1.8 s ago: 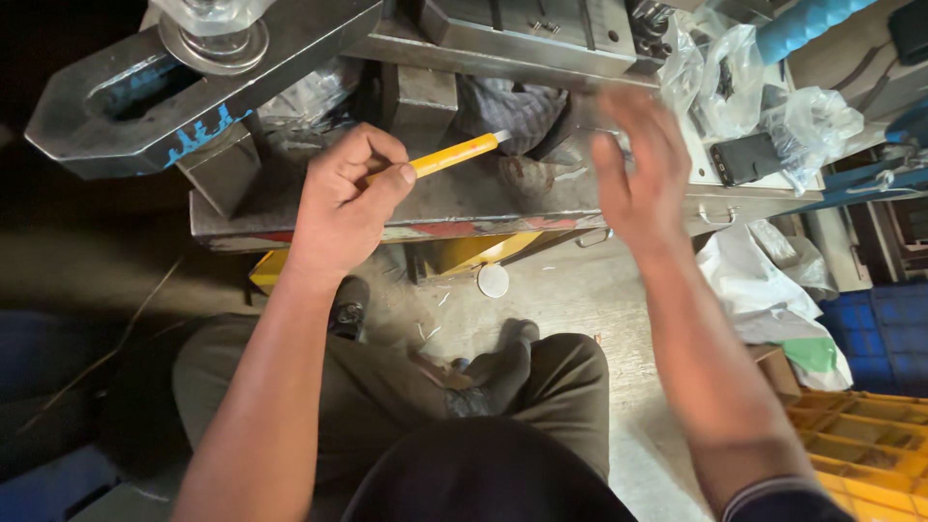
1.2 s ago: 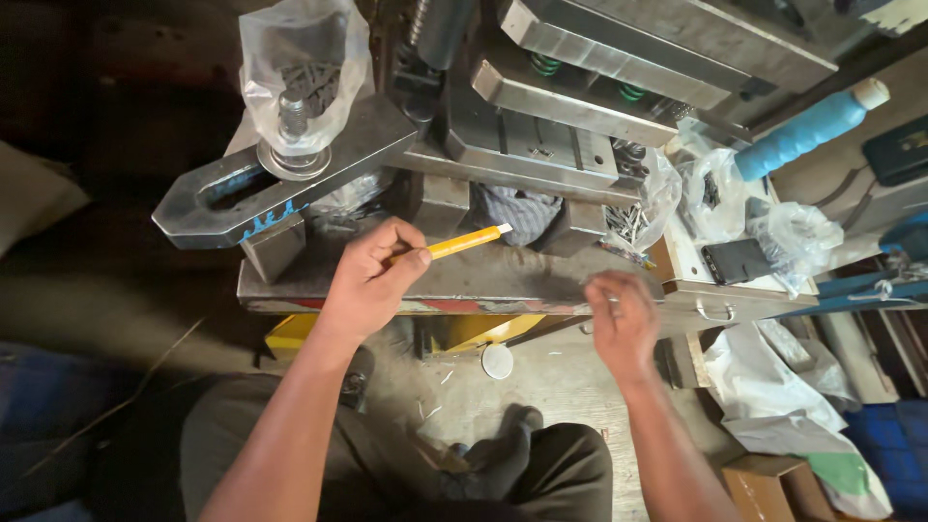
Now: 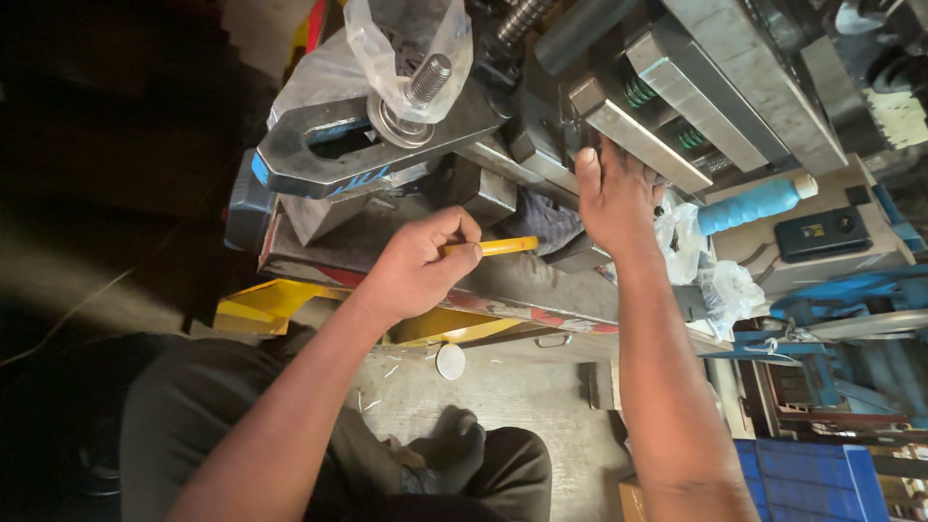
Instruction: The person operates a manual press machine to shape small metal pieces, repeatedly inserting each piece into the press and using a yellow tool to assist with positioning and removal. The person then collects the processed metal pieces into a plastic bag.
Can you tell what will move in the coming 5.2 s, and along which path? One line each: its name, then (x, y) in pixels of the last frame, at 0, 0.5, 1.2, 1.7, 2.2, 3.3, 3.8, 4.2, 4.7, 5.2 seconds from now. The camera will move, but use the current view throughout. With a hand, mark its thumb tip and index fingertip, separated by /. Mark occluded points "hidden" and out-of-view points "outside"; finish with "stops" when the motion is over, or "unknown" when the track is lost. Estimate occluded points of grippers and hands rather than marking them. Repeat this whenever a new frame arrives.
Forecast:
yellow stick tool: (490, 248) (492, 247) (494, 249) (495, 247) (493, 247) (451, 244) (464, 243) (463, 242) (404, 231) (551, 284)
left hand: (481, 254)/(475, 254) (478, 254)/(473, 254) (476, 256)/(471, 256) (479, 253)/(473, 252) (467, 253)/(460, 254) (414, 233)/(414, 225) (438, 231)/(437, 227) (435, 233)/(432, 228) (362, 227)/(368, 217) (535, 289)/(537, 280)
right hand: (584, 158)/(605, 127) (581, 173)/(611, 140) (550, 189)/(619, 138) (566, 191)/(628, 135) (566, 203)/(623, 151) (439, 460)/(439, 436) (446, 462)/(444, 436) (448, 446)/(446, 425) (478, 403)/(471, 394) (584, 388)/(579, 374)

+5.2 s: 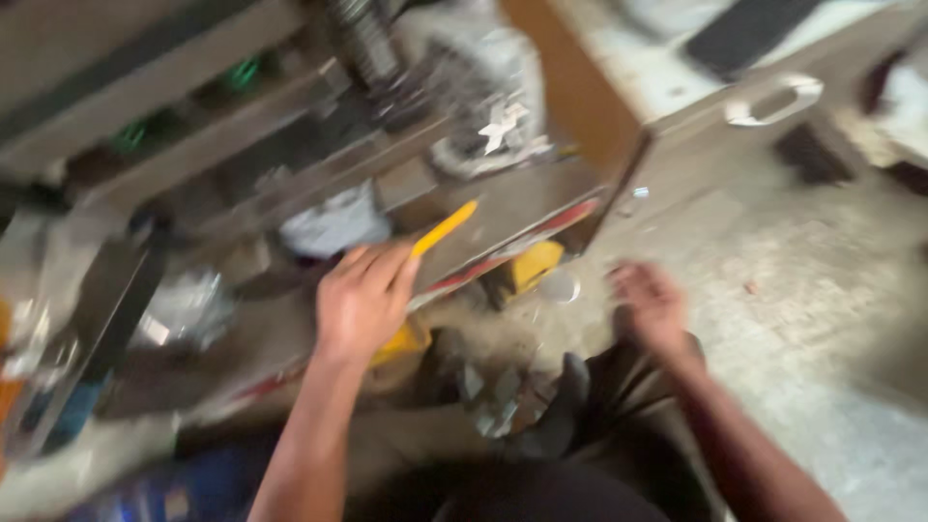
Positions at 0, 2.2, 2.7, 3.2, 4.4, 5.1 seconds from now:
yellow stick tool: (438, 233) (294, 226) stops
clear plastic bag of metal strips: (660, 15) outside hidden hidden outside (417, 521)
left hand: (411, 262)/(407, 252) (300, 304)/(227, 307) (310, 291)/(232, 279) (428, 424)/(495, 386) (306, 516)/(417, 433) outside/(400, 437)
right hand: (624, 268)/(617, 251) outside unknown

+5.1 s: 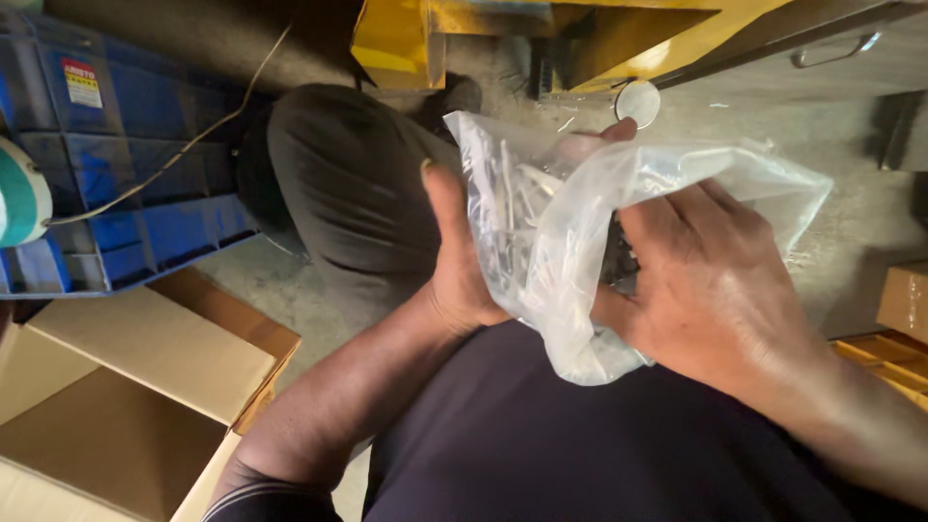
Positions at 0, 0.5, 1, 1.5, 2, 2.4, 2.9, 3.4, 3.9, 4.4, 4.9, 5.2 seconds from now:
clear plastic bag of metal strips: (580, 239) (579, 231) (570, 227) (586, 205) (578, 209) (567, 200) (624, 110) (765, 12) (723, 62) (691, 47) (714, 24) (705, 41)
first handful of metal strips: hidden hidden hidden (662, 191) (617, 224) (659, 189) outside outside outside outside outside outside
left hand: (412, 171)/(592, 136) (418, 169)/(568, 149) (429, 164)/(559, 148) (428, 142)/(556, 114) (443, 145)/(568, 132) (423, 142)/(549, 116) (488, 66)/(596, 21) outside (581, 11)/outside (552, 9)/outside outside outside
right hand: (573, 280)/(615, 188) (595, 256)/(610, 197) (594, 253)/(614, 215) (601, 228)/(627, 152) (583, 257)/(600, 185) (616, 221)/(647, 155) (741, 75)/outside outside outside unknown

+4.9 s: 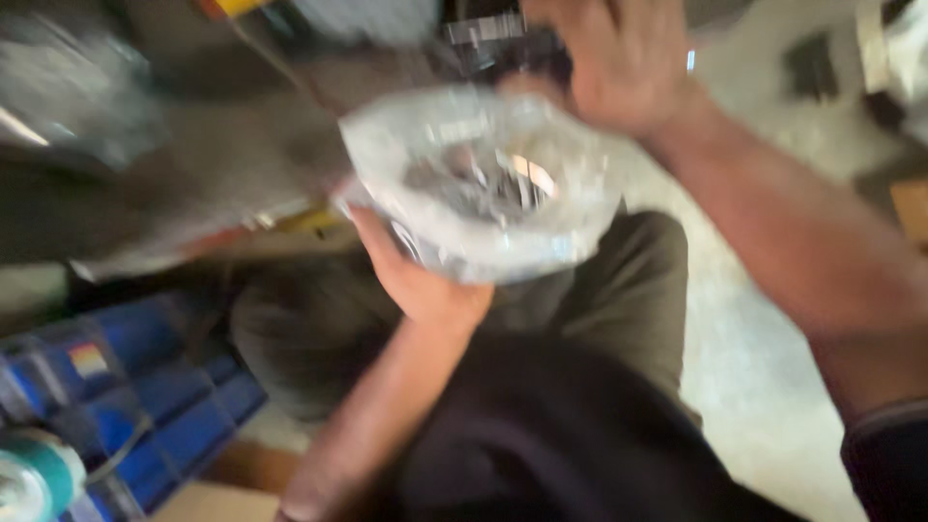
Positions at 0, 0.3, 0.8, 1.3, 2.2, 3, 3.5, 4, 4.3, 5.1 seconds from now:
clear plastic bag of metal strips: (478, 181) (478, 194) (460, 218) (438, 266) (438, 297) (476, 320) (454, 321) (459, 304) (445, 303) (463, 303)
first handful of metal strips: (500, 51) (502, 34) (506, 54) (506, 54) (520, 48) (517, 44) stops
left hand: (372, 215)/(383, 156) (349, 194)/(403, 134) (335, 230)/(390, 170) (317, 277)/(362, 221) (325, 305)/(378, 253) (338, 308)/(419, 257) (350, 298)/(424, 264) (371, 286)/(436, 263) (375, 288)/(426, 257) (382, 286)/(450, 264)
right hand: (507, 95)/(528, 16) (524, 100)/(535, 11) (472, 107)/(451, 4) outside (491, 69)/(510, 15) (670, 207)/(669, 199) (479, 396)/(457, 319) (483, 341)/(486, 321) (467, 331)/(447, 287) (472, 328)/(464, 297)

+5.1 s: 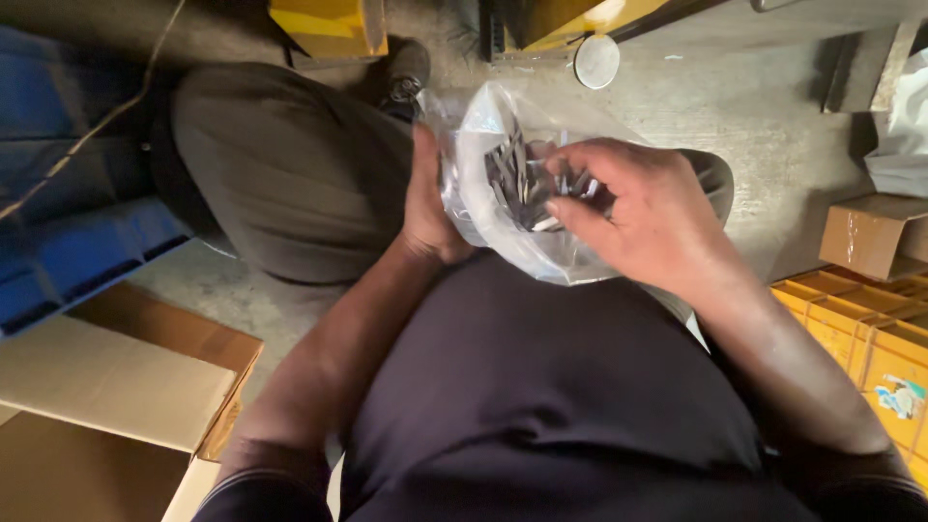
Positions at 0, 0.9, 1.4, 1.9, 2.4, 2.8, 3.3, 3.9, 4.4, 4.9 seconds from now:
clear plastic bag of metal strips: (519, 181) (507, 174) (504, 164) (502, 166) (490, 172) (488, 170) (490, 168) (496, 173) (491, 173) (492, 153)
second handful of metal strips: hidden hidden hidden (537, 181) (586, 126) outside outside outside stops
left hand: (424, 127)/(516, 128) (415, 127)/(487, 113) (403, 123)/(476, 111) (394, 121)/(462, 100) (387, 126)/(455, 100) (381, 111)/(462, 95) (386, 119)/(452, 104) (395, 118)/(467, 102) (389, 111)/(472, 99) (353, 85)/(467, 34)
right hand: (549, 207)/(550, 166) (516, 216)/(542, 155) (509, 214)/(515, 176) (509, 200)/(523, 167) (570, 138)/(570, 120) outside outside outside outside (586, 299)/(675, 136)

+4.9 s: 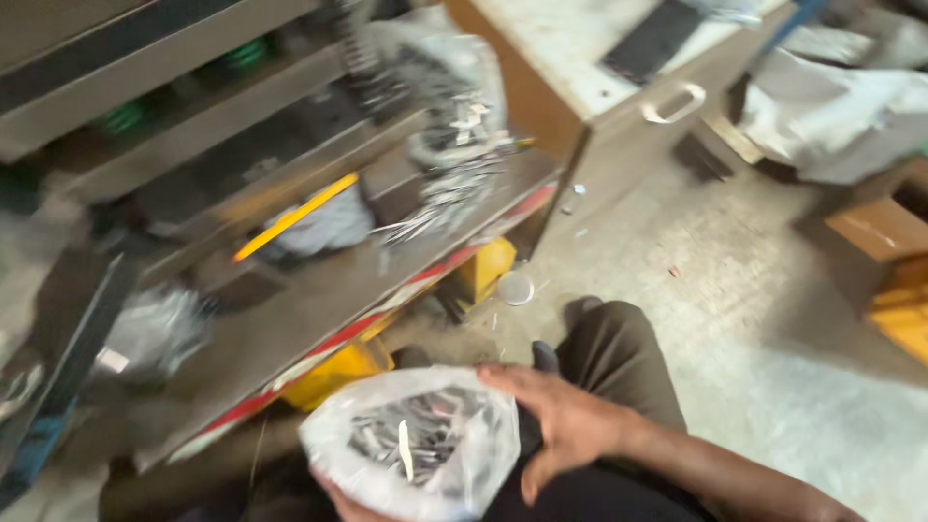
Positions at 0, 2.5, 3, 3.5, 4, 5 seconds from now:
clear plastic bag of metal strips: (410, 442) outside outside hidden hidden hidden
second clear plastic bag of metal strips: hidden hidden (560, 323) outside outside outside
left hand: (321, 460)/(370, 393) (378, 283)/(340, 274) (478, 376)/(522, 345) outside/(293, 461) outside/(304, 496) outside

